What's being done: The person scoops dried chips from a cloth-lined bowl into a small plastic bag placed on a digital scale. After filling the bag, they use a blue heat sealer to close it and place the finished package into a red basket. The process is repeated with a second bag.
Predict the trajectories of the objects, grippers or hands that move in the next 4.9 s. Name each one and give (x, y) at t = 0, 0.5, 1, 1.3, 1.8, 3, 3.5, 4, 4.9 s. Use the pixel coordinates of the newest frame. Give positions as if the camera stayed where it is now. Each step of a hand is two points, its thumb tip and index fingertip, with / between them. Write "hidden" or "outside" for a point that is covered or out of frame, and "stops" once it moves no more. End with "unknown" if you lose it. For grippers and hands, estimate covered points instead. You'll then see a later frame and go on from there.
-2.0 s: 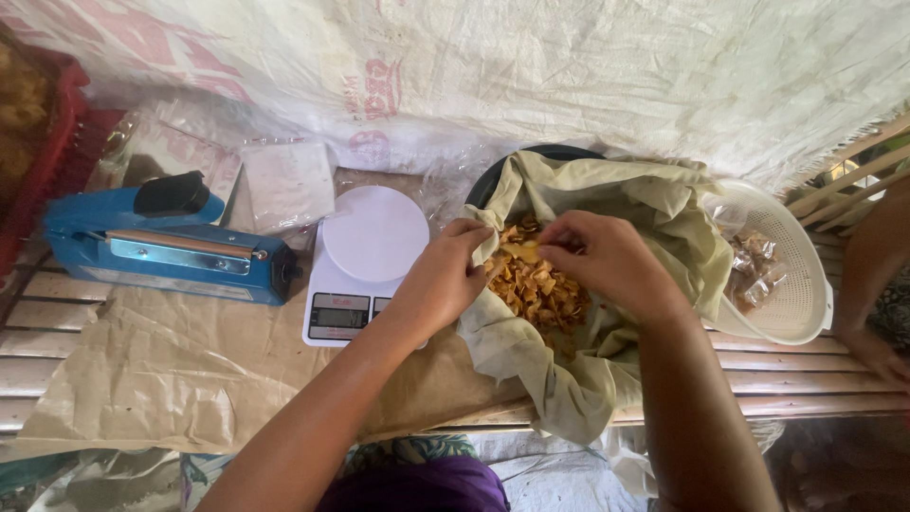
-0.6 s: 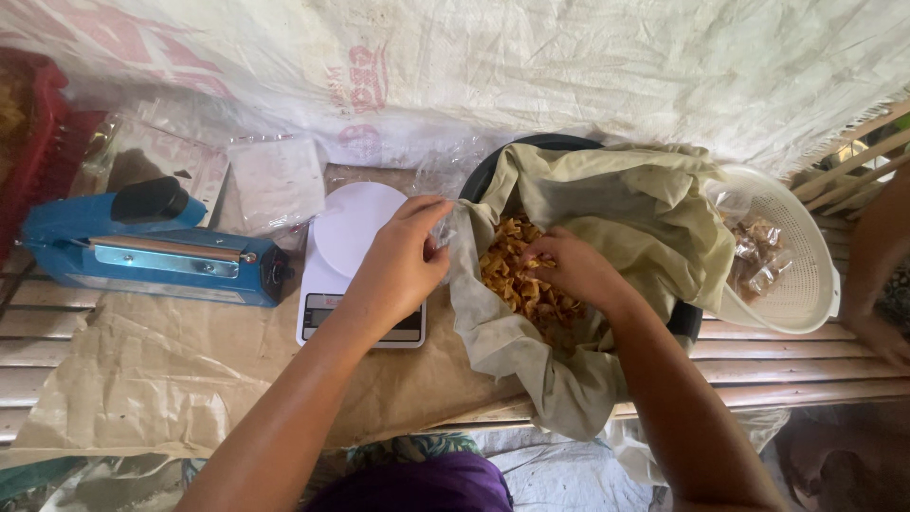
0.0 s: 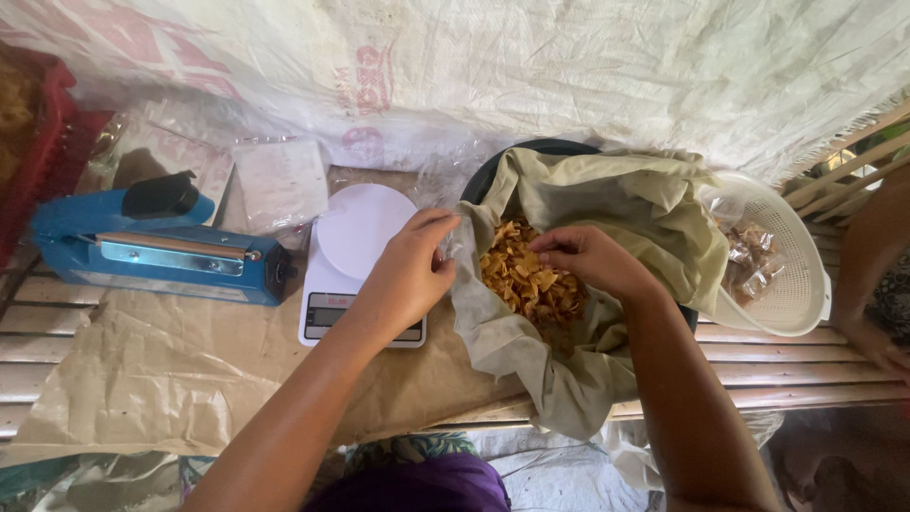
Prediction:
small clear plastic bag: (454, 245) (457, 246) (455, 247) (453, 247) (484, 260) (459, 253) (462, 251) (463, 250) (467, 257)
left hand: (451, 264)/(459, 220) (453, 264)/(461, 221) (453, 265)/(459, 222) (454, 265)/(457, 219) (490, 274)/(492, 236) (460, 274)/(466, 228) (462, 270)/(468, 225) (464, 271)/(469, 225) (467, 276)/(475, 229)
right hand: (543, 260)/(532, 249) (537, 260)/(528, 242) (530, 255)/(528, 249) (551, 271)/(550, 257) (515, 252)/(511, 235) (545, 256)/(543, 249) (540, 253)/(532, 257) (554, 252)/(545, 257) (537, 253)/(535, 242)

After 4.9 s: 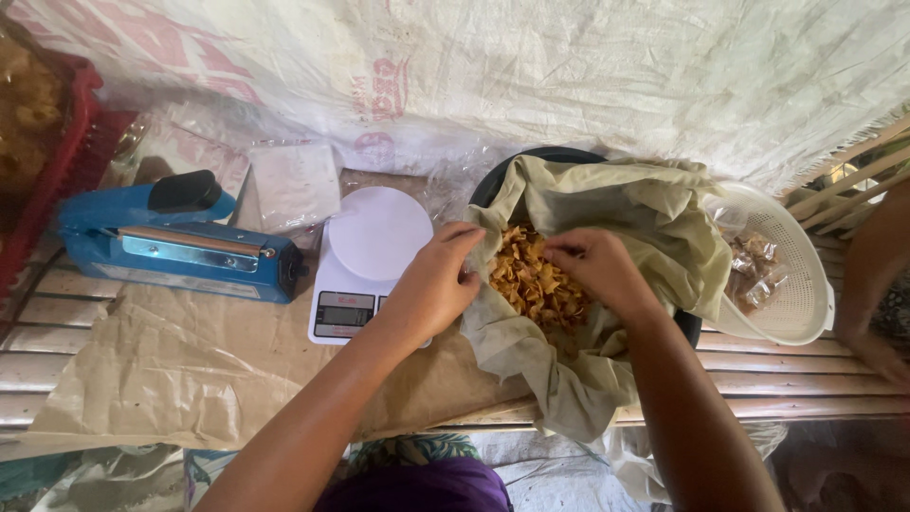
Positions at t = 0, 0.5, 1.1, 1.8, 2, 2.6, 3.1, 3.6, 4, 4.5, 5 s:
small clear plastic bag: (476, 257) (451, 237) (462, 227) (482, 238) (489, 244) (471, 232) (464, 221) (460, 226) stops
left hand: (476, 275)/(484, 229) (451, 254)/(455, 204) (454, 233)/(470, 211) (477, 249)/(490, 216) (487, 252)/(497, 215) (473, 246)/(478, 199) (454, 233)/(466, 195) (443, 236)/(453, 197) (442, 240)/(453, 200) stops
right hand: (545, 255)/(542, 244) (561, 227)/(559, 223) (574, 243)/(559, 235) (558, 238)/(563, 233) (547, 217)/(555, 211) (480, 225)/(489, 224) (556, 226)/(556, 221) (555, 228)/(545, 231) (518, 254)/(520, 212) (567, 235)/(552, 234) (564, 256)/(553, 250)

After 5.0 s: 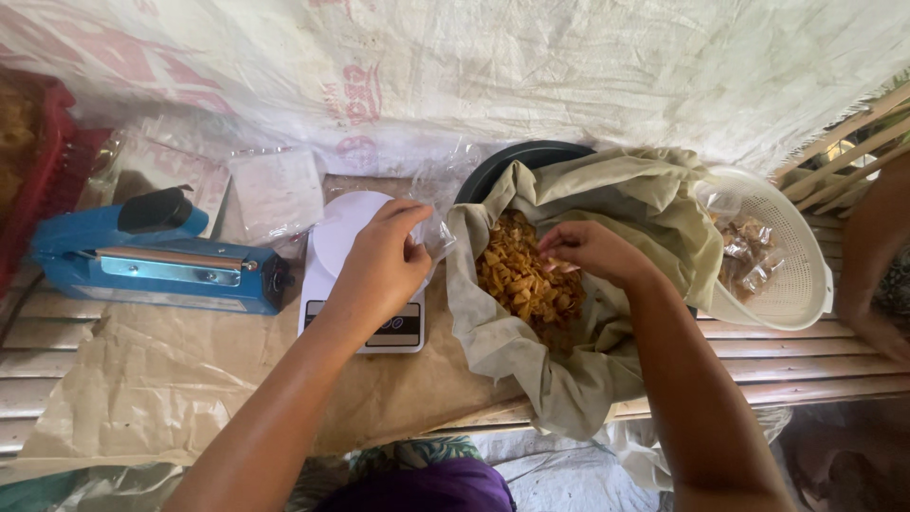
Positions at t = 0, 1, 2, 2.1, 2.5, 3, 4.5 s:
small clear plastic bag: (437, 236) (440, 244) (461, 252) (460, 250) (433, 242) (441, 245) (446, 245)
golden dried chips: (526, 277) (526, 275) (527, 286) (528, 287) (519, 280) (508, 272) (526, 279)
left hand: (417, 250)/(427, 209) (425, 256)/(438, 216) (446, 267)/(462, 224) (446, 265)/(458, 220) (423, 256)/(431, 213) (429, 258)/(440, 218) (433, 263)/(445, 222)
right hand: (550, 254)/(539, 248) (558, 273)/(555, 264) (484, 237)/(488, 227) (476, 232)/(480, 222) (496, 230)/(500, 219) (508, 306)/(499, 248) (544, 218)/(538, 215)

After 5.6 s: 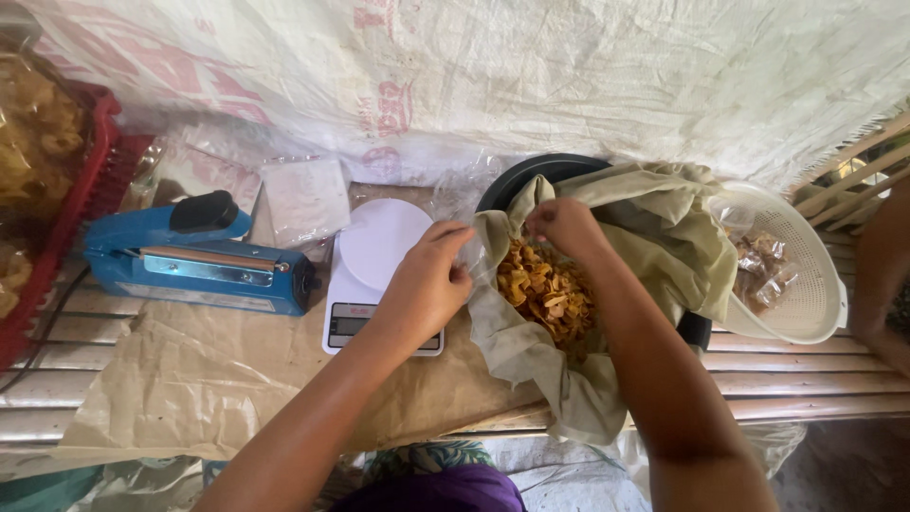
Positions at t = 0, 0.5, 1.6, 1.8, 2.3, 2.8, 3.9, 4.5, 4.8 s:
left hand: (459, 271)/(471, 231) (446, 264)/(455, 221) (446, 264)/(453, 223) (446, 261)/(451, 222) (446, 264)/(453, 225) (440, 264)/(449, 223) (463, 271)/(463, 231) (454, 270)/(462, 227) (456, 268)/(462, 227)
right hand: (528, 223)/(526, 221) (528, 212)/(531, 210) (557, 285)/(553, 248) (583, 293)/(570, 264) (557, 287)/(553, 271) (581, 296)/(574, 288) (505, 245)/(495, 227) (536, 291)/(533, 263) (572, 307)/(575, 297)

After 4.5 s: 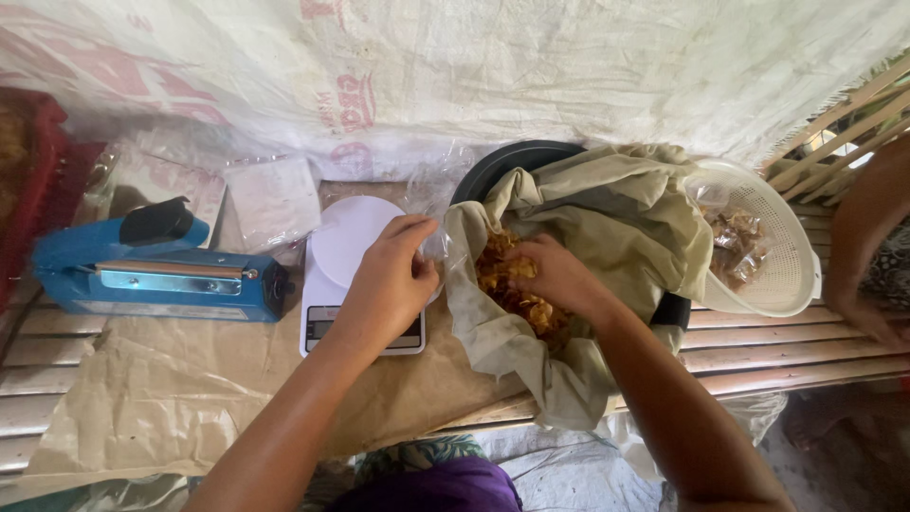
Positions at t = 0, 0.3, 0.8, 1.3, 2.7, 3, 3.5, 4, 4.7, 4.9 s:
small clear plastic bag: (435, 249) (434, 249) (454, 262) (449, 265) (449, 268) (436, 264) (428, 260) (436, 257) stops
left hand: (426, 268)/(432, 224) (427, 266)/(432, 224) (446, 287)/(455, 243) (440, 284)/(450, 242) (446, 285)/(457, 239) (439, 285)/(441, 235) (417, 274)/(427, 235) (425, 272)/(431, 229) (428, 272)/(439, 231) (432, 273)/(442, 232)
right hand: (515, 285)/(511, 256) (551, 299)/(555, 289) (567, 271)/(567, 269) (561, 254)/(553, 263) (522, 254)/(521, 242) (493, 237)/(489, 225) (543, 276)/(534, 263) (552, 264)/(547, 257) (553, 250)/(546, 248) (550, 247)/(541, 240)

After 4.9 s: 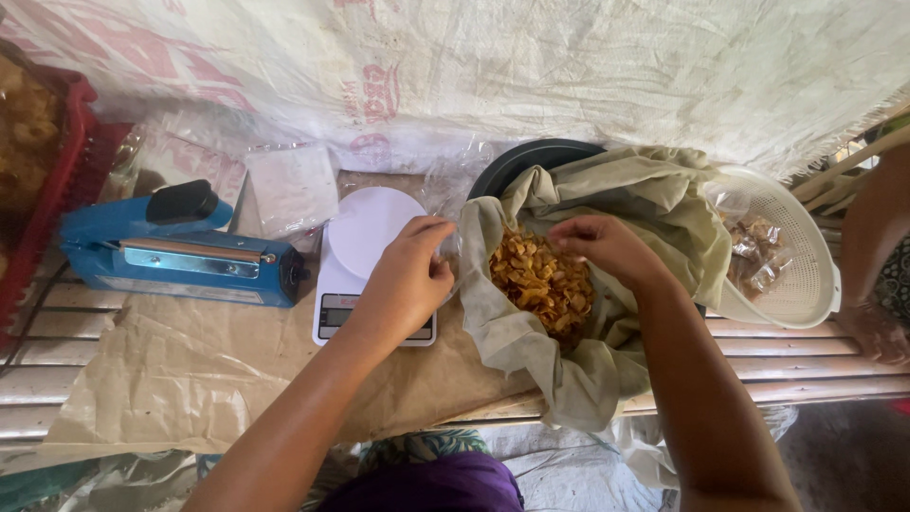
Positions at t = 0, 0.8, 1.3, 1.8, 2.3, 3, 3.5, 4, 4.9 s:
left hand: (441, 265)/(453, 224) (445, 265)/(453, 223) (441, 264)/(449, 221) (436, 264)/(447, 220) (436, 267)/(449, 223) (459, 284)/(463, 238) (432, 260)/(440, 216) (453, 275)/(463, 232) (433, 259)/(439, 213)
right hand: (561, 243)/(552, 236) (520, 309)/(532, 248) (517, 309)/(530, 252) (557, 266)/(564, 225) (566, 255)/(570, 245) (513, 247)/(510, 235) (542, 259)/(544, 255) (554, 257)/(554, 253) (513, 300)/(512, 230)

